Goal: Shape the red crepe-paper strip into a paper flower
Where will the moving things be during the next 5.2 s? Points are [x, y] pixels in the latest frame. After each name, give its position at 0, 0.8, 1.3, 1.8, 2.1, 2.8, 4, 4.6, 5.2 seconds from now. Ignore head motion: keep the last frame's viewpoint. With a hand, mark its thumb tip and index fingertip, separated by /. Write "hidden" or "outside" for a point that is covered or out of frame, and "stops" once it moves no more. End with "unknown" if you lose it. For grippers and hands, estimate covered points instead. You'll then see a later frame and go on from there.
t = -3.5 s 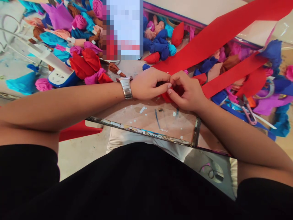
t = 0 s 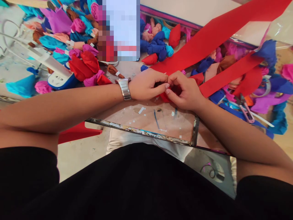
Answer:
red crepe-paper strip rolled into a flower: [166, 95] [171, 87] [171, 88] [172, 87] [172, 86] [170, 91] [169, 93] stops
left hand: [167, 86]/[162, 92] [175, 79]/[167, 84] [178, 82]/[169, 86] [178, 83]/[165, 89] [178, 83]/[166, 89] [178, 83]/[163, 89] [176, 85]/[161, 91] [175, 86]/[160, 91] [173, 87]/[160, 92]
right hand: [164, 92]/[166, 87] [172, 84]/[170, 76] [172, 85]/[169, 76] [176, 84]/[174, 76] [175, 86]/[174, 76] [172, 88]/[169, 79] [168, 92]/[166, 83] [169, 90]/[167, 85] [166, 91]/[165, 85]

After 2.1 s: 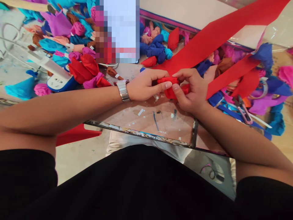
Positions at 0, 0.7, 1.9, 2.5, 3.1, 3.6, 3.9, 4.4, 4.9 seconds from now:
red crepe-paper strip rolled into a flower: [170, 89] [169, 93] [168, 95] stops
left hand: [177, 85]/[165, 91] [177, 85]/[162, 92] [175, 88]/[160, 93] [174, 89]/[159, 93] stops
right hand: [174, 88]/[173, 79] [171, 90]/[168, 81] [167, 94]/[165, 85] [168, 93]/[165, 87] [165, 93]/[164, 88] [165, 94]/[164, 88] [165, 93]/[165, 89] [165, 93]/[165, 89] [164, 95]/[165, 89]

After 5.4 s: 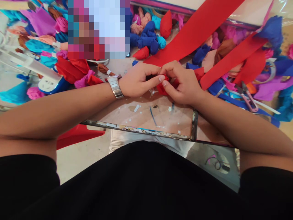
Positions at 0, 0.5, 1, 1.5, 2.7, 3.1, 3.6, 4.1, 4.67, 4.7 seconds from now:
left hand: [169, 80]/[157, 87] [168, 74]/[159, 81] [168, 75]/[155, 84] [169, 80]/[154, 87] [167, 84]/[156, 88] [168, 83]/[154, 87] [168, 81]/[154, 87] [168, 77]/[155, 84] [168, 75]/[159, 84] [168, 76]/[159, 84]
right hand: [160, 83]/[159, 77] [164, 78]/[161, 70] [163, 81]/[160, 72] [162, 85]/[159, 78] [159, 86]/[159, 80] [159, 86]/[161, 80] [159, 85]/[159, 79] [162, 81]/[160, 74] [166, 81]/[164, 71] [166, 81]/[165, 71]

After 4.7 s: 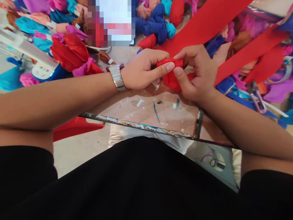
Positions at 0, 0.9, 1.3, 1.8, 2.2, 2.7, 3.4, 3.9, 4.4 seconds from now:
red crepe-paper strip rolled into a flower: [171, 74] [168, 81] [167, 84] stops
left hand: [178, 67]/[166, 78] [177, 72]/[161, 81] [174, 76]/[159, 82] [174, 77]/[160, 82] [173, 76]/[160, 83] [173, 77]/[161, 83] [173, 75]/[160, 82] [173, 75]/[159, 82] [173, 75]/[158, 82]
right hand: [175, 74]/[174, 63] [171, 77]/[167, 72] [169, 78]/[167, 73] stops

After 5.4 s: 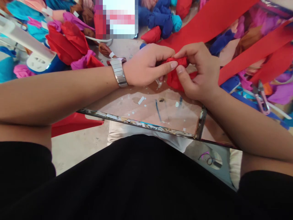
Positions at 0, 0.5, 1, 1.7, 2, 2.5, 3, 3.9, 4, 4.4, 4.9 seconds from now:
red crepe-paper strip rolled into a flower: [175, 73] [177, 72] [177, 69] [176, 66] [175, 67] [173, 69] stops
left hand: [182, 68]/[168, 76] [185, 65]/[167, 74] [184, 57]/[172, 69] [176, 62]/[179, 57] [184, 57]/[178, 60] [178, 52]/[178, 60] [176, 60]/[174, 68] [176, 62]/[173, 69] [177, 58]/[176, 65] [182, 60]/[175, 65] [183, 56]/[168, 67]
right hand: [178, 71]/[174, 61] [178, 70]/[177, 59] [181, 69]/[178, 56] [179, 67]/[180, 57] [177, 69]/[179, 59] [174, 72]/[174, 61] [170, 76]/[171, 64] [167, 77]/[170, 67] [170, 73]/[172, 63] [175, 70]/[175, 61] [174, 71]/[174, 58]

